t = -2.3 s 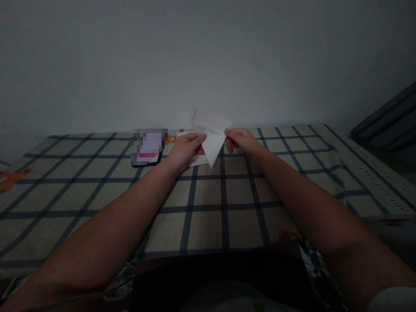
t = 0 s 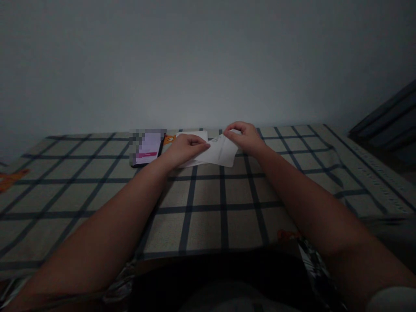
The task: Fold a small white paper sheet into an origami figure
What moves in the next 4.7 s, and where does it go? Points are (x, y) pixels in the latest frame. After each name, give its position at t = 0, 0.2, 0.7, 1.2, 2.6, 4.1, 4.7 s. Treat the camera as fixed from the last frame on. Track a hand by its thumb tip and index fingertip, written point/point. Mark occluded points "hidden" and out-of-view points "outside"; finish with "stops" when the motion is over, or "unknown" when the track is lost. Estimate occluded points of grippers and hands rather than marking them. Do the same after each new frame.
folded white paper sheet: (219, 151) (218, 145) (216, 152) (216, 158) (206, 149) (216, 162) (217, 159)
left hand: (211, 145)/(206, 148) (205, 135)/(199, 136) (208, 136)/(204, 136) (213, 141)/(211, 146) (200, 133)/(198, 135) (200, 140)/(200, 139) (192, 133)/(191, 133)
right hand: (224, 132)/(225, 134) (228, 129)/(230, 130) (221, 139)/(222, 143) (219, 144)/(221, 147) (223, 144)/(224, 146) (217, 150)/(219, 153) (219, 147)/(222, 151)

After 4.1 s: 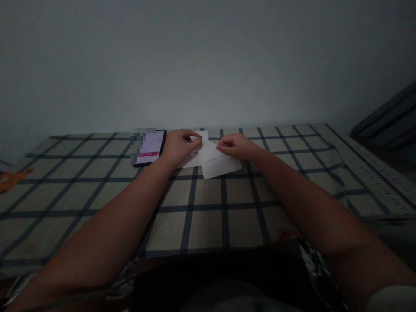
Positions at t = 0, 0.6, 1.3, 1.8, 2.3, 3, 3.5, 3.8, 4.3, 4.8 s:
folded white paper sheet: (216, 161) (218, 159) (215, 148) (213, 167) (214, 170) (206, 138) (206, 134) (210, 130) (211, 129) (206, 135)
left hand: (201, 140)/(200, 138) (193, 133)/(191, 133) (213, 146)/(207, 152) (211, 160)/(212, 161) (214, 161)/(213, 164) (204, 135)/(201, 139) (197, 131)/(193, 121) (195, 135)/(200, 127) (200, 130)/(195, 132) (196, 131)/(193, 124)
right hand: (218, 149)/(220, 153) (219, 146)/(223, 150) (221, 139)/(225, 145) (217, 136)/(219, 142) (218, 136)/(223, 141) (219, 140)/(216, 127) (223, 135)/(222, 129) (228, 135)/(221, 128) (225, 124)/(230, 134) (222, 130)/(225, 131)

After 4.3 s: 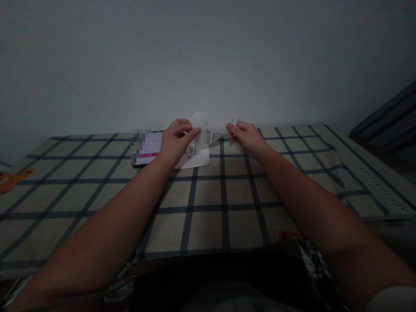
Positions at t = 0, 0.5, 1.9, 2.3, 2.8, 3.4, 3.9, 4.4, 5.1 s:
folded white paper sheet: (211, 130) (206, 136) (207, 144) (206, 145) (205, 146) (208, 151) (207, 152) (207, 152) (203, 147)
left hand: (200, 131)/(195, 133) (196, 132)/(193, 125) (209, 138)/(207, 139) (207, 137)/(206, 140) (206, 138)/(207, 139) (210, 143)/(209, 145) (212, 141)/(210, 142) (211, 142)/(211, 143) (206, 135)/(204, 136)
right hand: (224, 125)/(230, 135) (222, 131)/(225, 132) (220, 133)/(220, 131) (220, 135)/(219, 136) (220, 135)/(220, 138) (217, 141)/(219, 145) (216, 142)/(217, 145) (217, 142)/(220, 145) (220, 137)/(221, 138)

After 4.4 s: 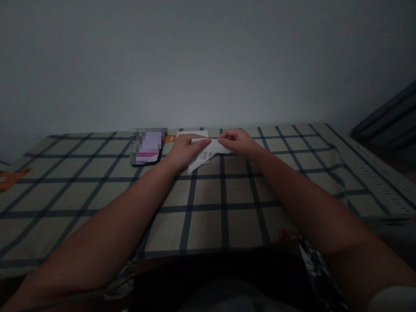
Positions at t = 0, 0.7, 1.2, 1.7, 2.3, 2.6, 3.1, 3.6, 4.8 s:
left hand: (212, 141)/(211, 142) (206, 134)/(204, 135) (198, 126)/(203, 133) (208, 138)/(205, 136) (211, 141)/(212, 144) (213, 143)/(213, 144) (212, 142)/(211, 143) (205, 137)/(204, 137) (201, 143)/(202, 142)

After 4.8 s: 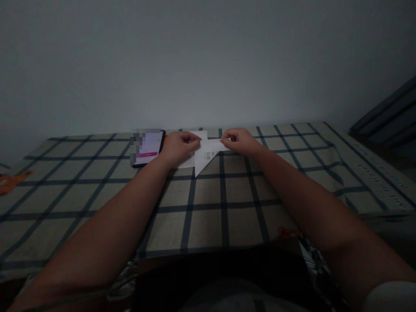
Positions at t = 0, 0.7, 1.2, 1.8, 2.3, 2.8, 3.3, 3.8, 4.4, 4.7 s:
folded white paper sheet: (207, 153) (208, 149) (206, 147) (213, 154) (203, 147) (203, 139) (203, 143) (214, 148) (212, 166) (211, 166)
left hand: (200, 143)/(201, 142) (196, 140)/(196, 121) (200, 136)/(198, 128) (213, 145)/(210, 151) (200, 136)/(201, 139) (195, 127)/(195, 134) (208, 133)/(212, 140) (210, 143)/(209, 144) stops
right hand: (222, 142)/(223, 145) (223, 140)/(226, 143) (222, 138)/(224, 141) (215, 144)/(217, 145) (225, 139)/(226, 140) (220, 133)/(223, 137) (217, 136)/(219, 140) (220, 135)/(224, 138) (215, 143)/(221, 144) (215, 142)/(216, 144)

